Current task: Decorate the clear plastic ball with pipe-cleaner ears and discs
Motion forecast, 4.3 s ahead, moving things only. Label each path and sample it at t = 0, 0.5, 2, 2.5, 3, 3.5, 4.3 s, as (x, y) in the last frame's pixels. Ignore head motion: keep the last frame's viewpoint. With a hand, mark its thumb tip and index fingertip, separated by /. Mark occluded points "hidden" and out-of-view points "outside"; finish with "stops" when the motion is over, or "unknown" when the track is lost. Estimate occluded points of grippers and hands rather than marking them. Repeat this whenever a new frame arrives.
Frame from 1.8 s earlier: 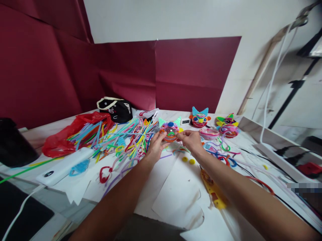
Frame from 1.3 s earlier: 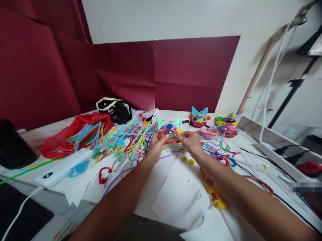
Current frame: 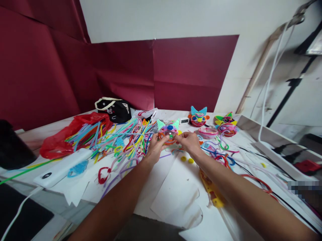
left hand: (169, 136)/(164, 134) (168, 135)/(163, 134) (167, 135)/(158, 132) (169, 135)/(160, 132) (170, 135)/(160, 133) (164, 133)/(157, 130) (166, 133)/(162, 132)
right hand: (174, 135)/(178, 142) (174, 135)/(177, 141) (172, 136)/(173, 138) (174, 138)/(173, 142) (174, 139)/(174, 143) (167, 161)/(170, 165) (219, 171)/(211, 167)

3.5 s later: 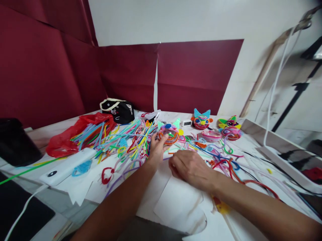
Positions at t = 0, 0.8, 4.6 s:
clear plastic ball with green pipe-cleaner ears: (169, 135) (172, 135) (185, 141)
left hand: (168, 135)/(161, 132) (169, 135)/(165, 134) (184, 147)/(171, 134)
right hand: (171, 163)/(174, 167) (224, 176)/(216, 171) unknown

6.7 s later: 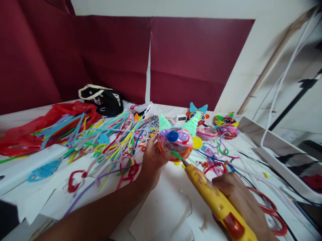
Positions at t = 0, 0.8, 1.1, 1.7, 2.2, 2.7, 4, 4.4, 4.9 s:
yellow hot glue gun: (217, 202) (212, 205) (212, 205) (209, 205) (198, 207) (194, 208) stops
left hand: (171, 150)/(164, 139) (172, 151)/(165, 139) (171, 150)/(165, 139) (168, 147)/(163, 136) (166, 143)/(160, 133) (167, 145)/(155, 132) (174, 150)/(167, 137) (177, 153)/(172, 142) (175, 151)/(173, 143)
right hand: (207, 185)/(205, 172) (202, 190)/(200, 176) (214, 206)/(207, 193) (216, 216)/(205, 191) (215, 212)/(197, 201) (178, 159)/(182, 157) (180, 153)/(188, 162) (184, 155)/(189, 161) (185, 156)/(190, 163)

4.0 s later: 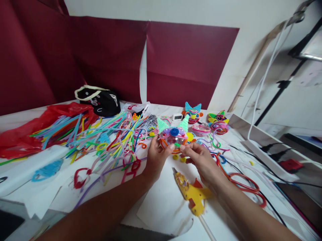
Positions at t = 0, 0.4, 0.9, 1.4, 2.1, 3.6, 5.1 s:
left hand: (174, 143)/(166, 133) (176, 146)/(171, 138) (174, 144)/(172, 138) (179, 147)/(173, 137) (179, 147)/(171, 140) (175, 145)/(171, 141) (176, 145)/(173, 140)

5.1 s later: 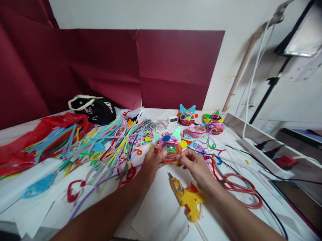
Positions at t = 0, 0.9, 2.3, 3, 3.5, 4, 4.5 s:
clear plastic ball with green pipe-cleaner ears: (169, 147) (163, 143) stops
left hand: (168, 151)/(166, 146) (162, 145)/(161, 145) stops
right hand: (176, 155)/(180, 160) (174, 159)/(174, 163) (210, 196)/(207, 197) (216, 204)/(201, 195) (201, 202)/(189, 190) (198, 204)/(189, 196) (209, 201)/(196, 187)

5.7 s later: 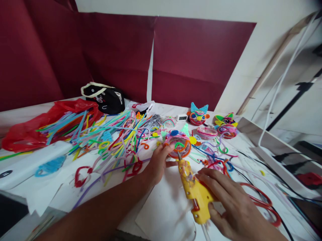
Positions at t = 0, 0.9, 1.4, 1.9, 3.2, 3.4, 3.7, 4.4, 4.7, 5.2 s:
yellow hot glue gun: (196, 192) (195, 190) (196, 189) (196, 188) (198, 186) stops

